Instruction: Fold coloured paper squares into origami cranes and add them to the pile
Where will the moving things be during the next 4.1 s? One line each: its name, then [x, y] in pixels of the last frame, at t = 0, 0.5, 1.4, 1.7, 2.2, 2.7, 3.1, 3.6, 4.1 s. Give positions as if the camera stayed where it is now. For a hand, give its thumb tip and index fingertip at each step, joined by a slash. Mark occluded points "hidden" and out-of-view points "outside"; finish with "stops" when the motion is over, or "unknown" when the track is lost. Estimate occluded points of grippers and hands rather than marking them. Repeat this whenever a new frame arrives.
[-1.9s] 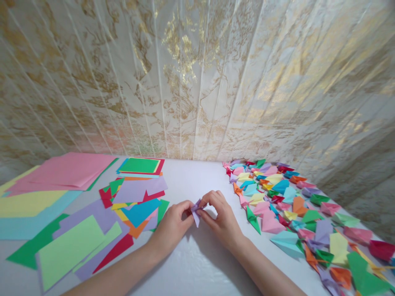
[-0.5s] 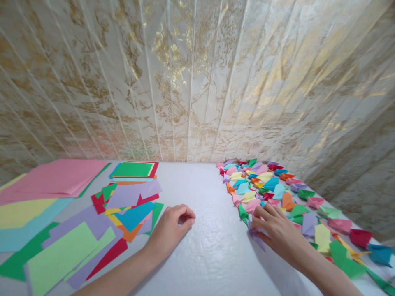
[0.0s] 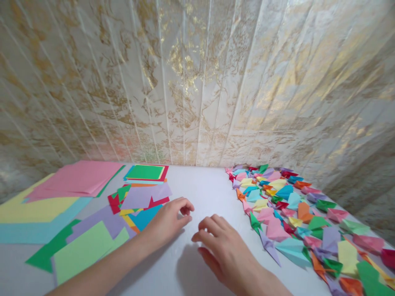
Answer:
green paper square: [145, 172] [145, 172] [175, 181] [189, 185] [196, 229] [193, 238] [195, 235] [206, 231] [205, 232]
left hand: [189, 217]/[194, 214] [143, 181]/[143, 174] unknown
right hand: [204, 247]/[193, 245] [192, 248]/[179, 243] [191, 245]/[180, 240] [208, 220]/[209, 197] [213, 237]/[209, 237] [203, 265]/[198, 235] [216, 232]/[209, 210] [228, 221]/[223, 207] [215, 244]/[205, 213]

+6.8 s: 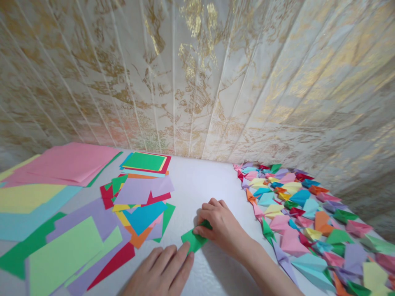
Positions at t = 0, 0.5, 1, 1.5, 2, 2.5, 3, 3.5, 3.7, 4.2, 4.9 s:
green paper square: [196, 237] [198, 235] [204, 231] [205, 232] [203, 223] [201, 226] [201, 219] [201, 220] [198, 219] stops
right hand: [194, 232]/[199, 229] [194, 246]/[197, 211] [207, 240]/[222, 196] [230, 222]/[235, 190] [226, 230]/[210, 203] [217, 221]/[202, 217] [208, 231]/[199, 232] [202, 249]/[200, 252] [202, 238]/[204, 239] [200, 234]/[205, 237] [202, 233]/[206, 237]

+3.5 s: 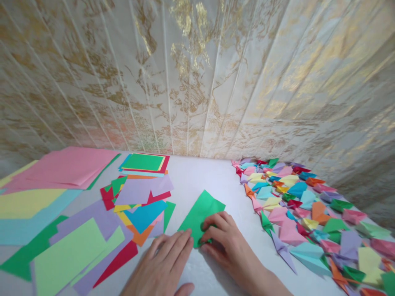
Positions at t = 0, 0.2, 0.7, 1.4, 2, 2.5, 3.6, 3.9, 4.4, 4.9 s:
left hand: [188, 272]/[193, 242] [188, 272]/[192, 247] [188, 277]/[198, 245] [185, 284]/[200, 246] [186, 281]/[199, 248] [171, 250]/[199, 234] [201, 230]/[197, 232] stops
right hand: [202, 244]/[201, 246] [202, 233]/[204, 234] [200, 230]/[205, 232] [202, 228]/[206, 232] [216, 232]/[205, 222] [208, 232]/[202, 226] [216, 239]/[205, 239] [220, 247]/[205, 244] [218, 250]/[206, 249] [216, 254]/[205, 249]

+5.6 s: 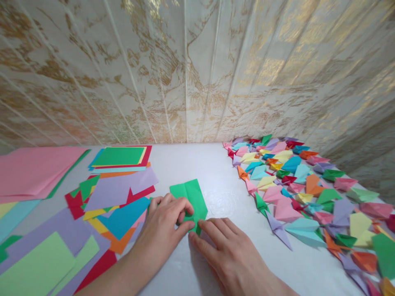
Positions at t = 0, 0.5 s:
left hand: [189, 220]/[190, 218] [180, 213]/[182, 215]

